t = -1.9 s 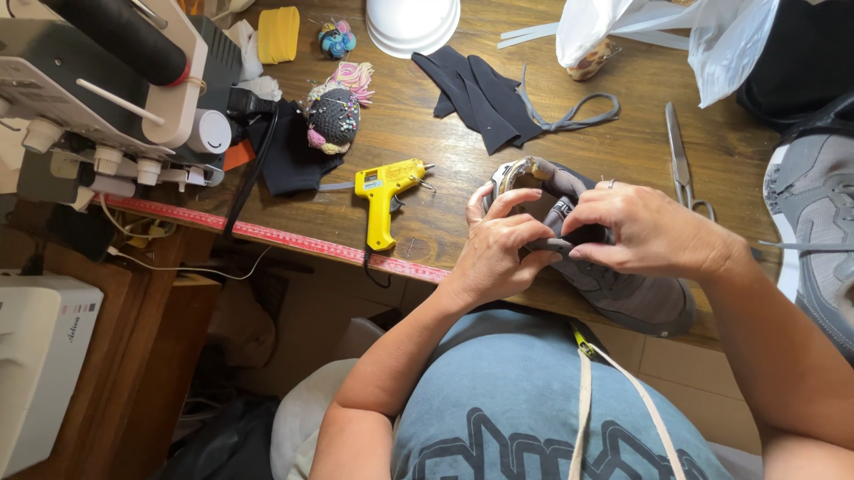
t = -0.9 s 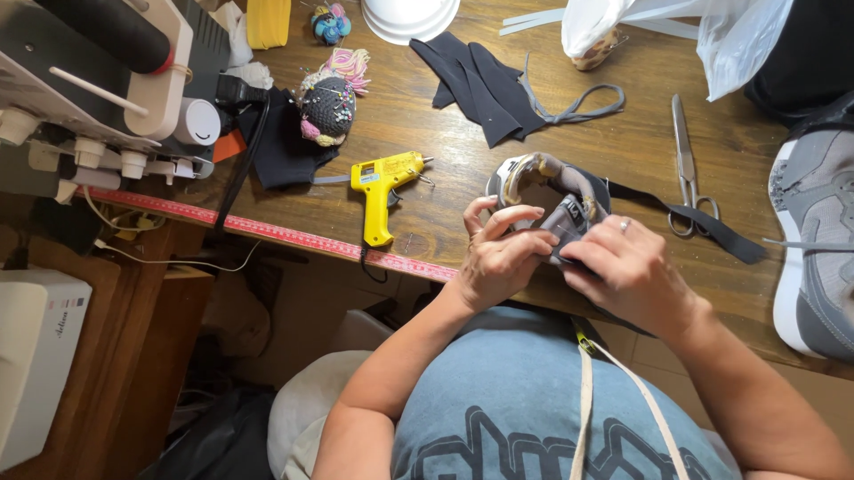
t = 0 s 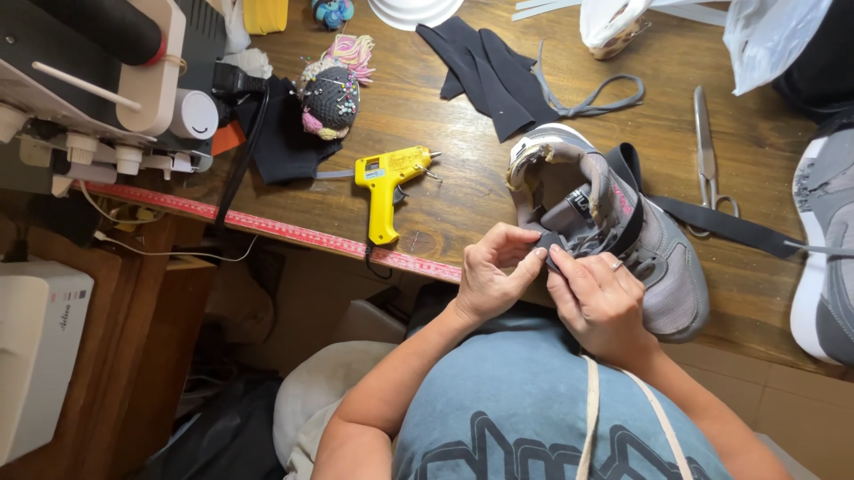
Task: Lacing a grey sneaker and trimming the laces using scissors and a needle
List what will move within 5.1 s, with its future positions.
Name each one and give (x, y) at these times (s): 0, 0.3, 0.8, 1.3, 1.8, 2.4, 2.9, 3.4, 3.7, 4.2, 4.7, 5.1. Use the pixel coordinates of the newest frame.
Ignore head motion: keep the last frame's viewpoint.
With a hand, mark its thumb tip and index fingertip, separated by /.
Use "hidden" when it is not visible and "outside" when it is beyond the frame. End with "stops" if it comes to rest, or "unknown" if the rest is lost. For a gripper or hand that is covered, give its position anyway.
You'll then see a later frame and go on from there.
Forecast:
grey sneaker with worn collar: (614, 233) (611, 232) (609, 232) (592, 235) (605, 236) (610, 238) (611, 240) (606, 241) (607, 244) (607, 244) (611, 242) (611, 237)
long black fabric strip: (636, 213) (638, 212) (631, 217) (628, 184) (603, 261) (600, 264) (601, 261) (590, 266) (597, 265) (598, 264) (595, 266) (580, 267)
sewing needle with pale thread: (551, 253) (547, 262) (545, 269) (555, 229) (583, 224) (584, 225) (586, 232) (583, 217) (586, 221) (584, 226) (588, 230) (591, 238)
left hand: (541, 251)/(538, 234) (542, 244)/(526, 238) (555, 250)/(545, 248) (552, 248)/(556, 248) (563, 235)/(575, 227) (565, 234)/(577, 225) (565, 233)/(580, 221) (565, 234)/(578, 226) (563, 235)/(574, 228) (567, 236)/(578, 229) (570, 237)/(582, 226) (572, 230)/(574, 224)
right hand: (549, 265)/(552, 250) (549, 266)/(553, 253) (551, 277)/(541, 264) (579, 223)/(553, 215) (614, 213)/(594, 213) (627, 218)/(594, 214) (590, 220)/(584, 222) (601, 214)/(578, 201) (618, 201)/(595, 208) (605, 212)/(588, 221) (588, 233)/(584, 215) (585, 232)/(565, 228)

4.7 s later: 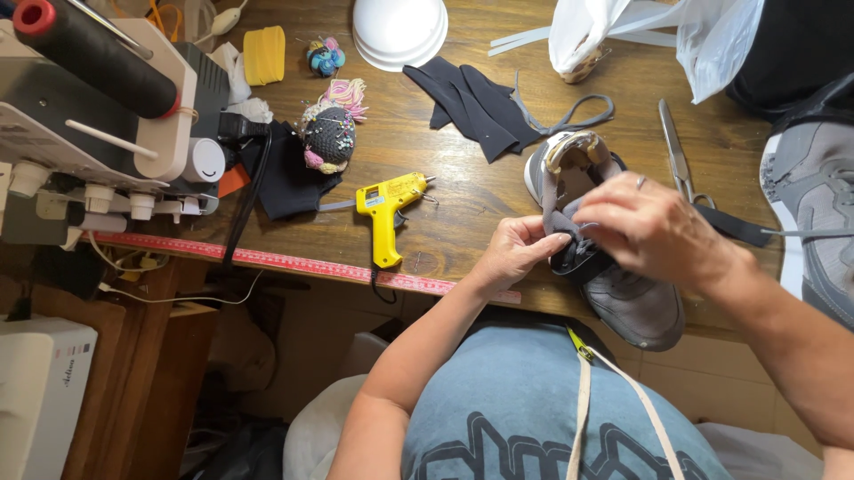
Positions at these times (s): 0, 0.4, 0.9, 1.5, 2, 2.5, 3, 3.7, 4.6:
grey sneaker with worn collar: (604, 241) (604, 238) (602, 236) (595, 240) (607, 243) (610, 245) (641, 250) (662, 288) (664, 278)
long black fabric strip: (592, 265) (579, 270) (577, 269) (603, 243) (602, 246) (595, 260) (630, 284) (623, 291) (631, 283)
sewing needle with pale thread: (582, 229) (585, 236) (590, 245) (597, 256) (681, 230) (571, 227) (636, 238) (657, 253) (653, 250)
left hand: (566, 239)/(575, 230) (566, 235)/(568, 230) (568, 235)/(570, 230) (566, 241)/(571, 234) (566, 243)/(571, 233) (568, 248)/(569, 238) (611, 255)/(594, 258) (629, 266)/(634, 259) (628, 254)/(633, 255)
right hand: (582, 232)/(576, 216) (579, 232)/(560, 230) (589, 242)/(573, 237) (636, 270)/(624, 261) (701, 242)/(702, 240) (607, 224)/(577, 222) (650, 225)/(642, 228) (665, 243)/(671, 256) (664, 242)/(659, 245)

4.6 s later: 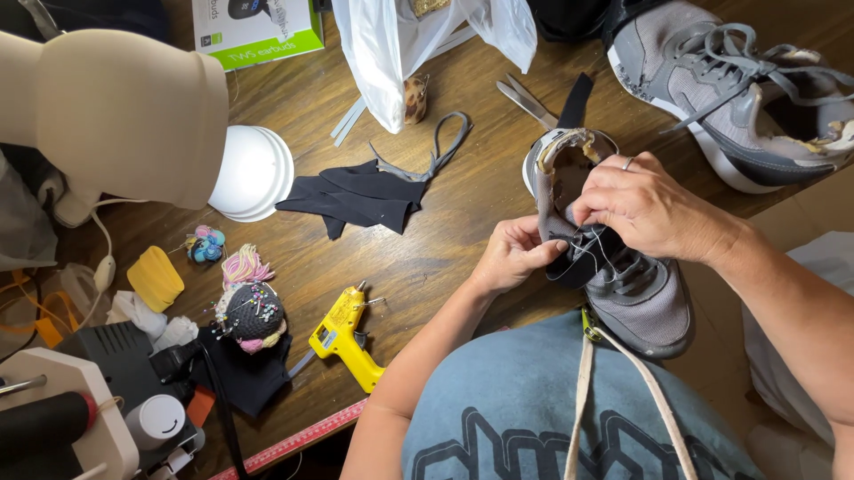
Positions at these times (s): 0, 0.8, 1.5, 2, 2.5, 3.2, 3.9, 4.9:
right hand: (584, 217)/(582, 223) (581, 205)/(594, 209) (569, 223)/(579, 222) (574, 216)/(582, 224) (572, 220)/(578, 225) (580, 211)/(585, 221) (580, 203)/(584, 219) (581, 217)/(582, 223)

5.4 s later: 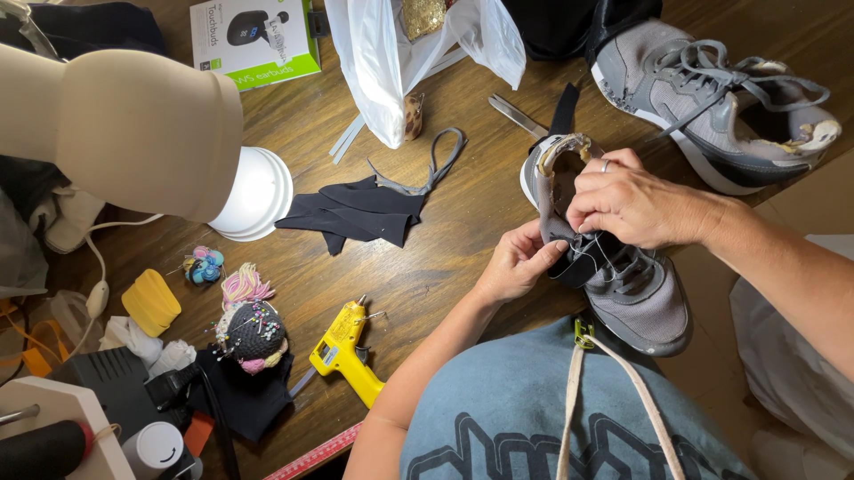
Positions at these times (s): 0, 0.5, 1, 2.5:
right hand: (577, 228)/(584, 233) (592, 226)/(596, 223) (576, 228)/(587, 231) (570, 257)/(567, 242)

